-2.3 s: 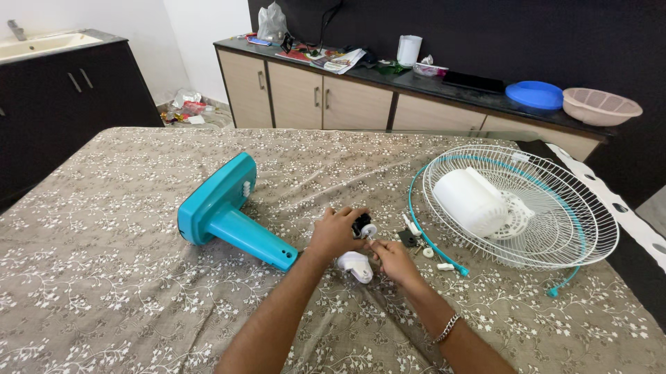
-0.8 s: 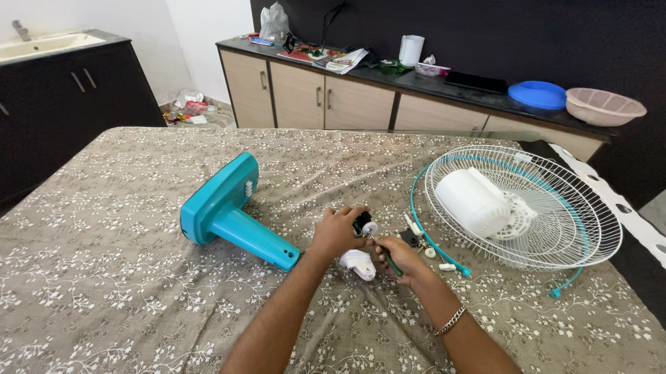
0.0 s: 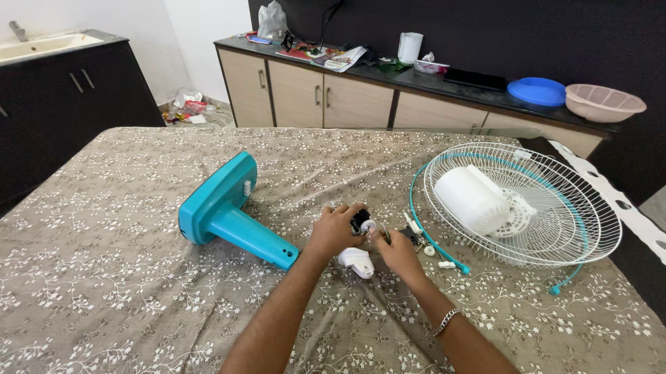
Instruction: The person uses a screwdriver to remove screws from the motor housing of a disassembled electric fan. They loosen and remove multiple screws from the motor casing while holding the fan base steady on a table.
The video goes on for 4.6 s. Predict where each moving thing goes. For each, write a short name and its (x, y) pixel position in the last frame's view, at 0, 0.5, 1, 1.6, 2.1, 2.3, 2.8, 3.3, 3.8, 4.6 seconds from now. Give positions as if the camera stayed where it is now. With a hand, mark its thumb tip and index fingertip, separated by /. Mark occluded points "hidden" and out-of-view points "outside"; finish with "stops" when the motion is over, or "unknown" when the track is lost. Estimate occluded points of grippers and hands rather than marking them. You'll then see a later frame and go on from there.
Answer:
left hand: (363, 242)/(364, 207) (365, 245)/(369, 209) (363, 242)/(367, 208) (363, 244)/(367, 208) (362, 244)/(368, 209) (362, 245)/(368, 209) (362, 243)/(368, 209) (363, 246)/(369, 210) (365, 249)/(371, 214) (361, 250)/(374, 216)

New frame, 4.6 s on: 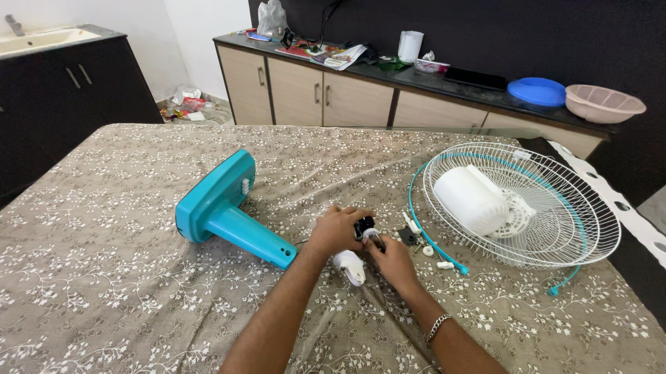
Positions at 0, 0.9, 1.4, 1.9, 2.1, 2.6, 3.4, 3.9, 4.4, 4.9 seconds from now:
green-handled screwdriver: (379, 244) (383, 244) (387, 243) (382, 244) (386, 244) (397, 239) (436, 237) (406, 235) (402, 244) (407, 255)
left hand: (358, 249)/(372, 214) (360, 250)/(372, 215) (360, 253)/(373, 216) (358, 251)/(373, 215) (359, 252)/(373, 215) (357, 252)/(374, 216) (356, 258)/(378, 217) (372, 244)/(369, 213) (327, 213)/(318, 198) (242, 233)/(218, 236)
right hand: (367, 241)/(373, 247) (368, 243)/(371, 243) (371, 249)/(372, 244) (371, 241)/(368, 253) (369, 245)/(372, 243) (382, 235)/(383, 235) (432, 242)/(427, 233) (391, 238)/(389, 230) (398, 244)/(393, 237) (373, 253)/(380, 227)

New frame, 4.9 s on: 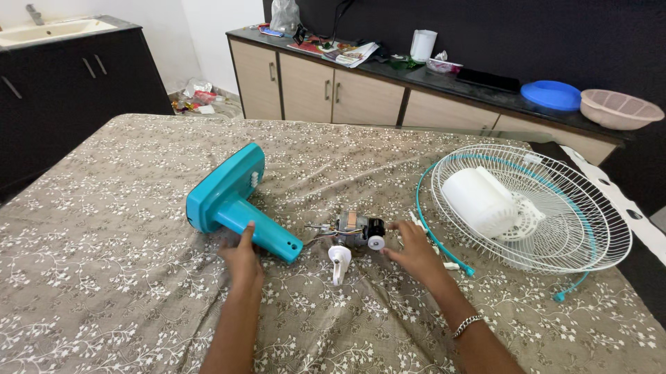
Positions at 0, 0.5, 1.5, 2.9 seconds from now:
fan motor with white bracket: (354, 231) (355, 233) (360, 232) (369, 230)
left hand: (253, 227)/(229, 228) (270, 226)/(233, 224) (336, 245)/(337, 233) (357, 240)/(352, 232)
right hand: (382, 253)/(390, 227) (365, 255)/(353, 203) (355, 233)/(370, 215) (377, 225)/(382, 214)

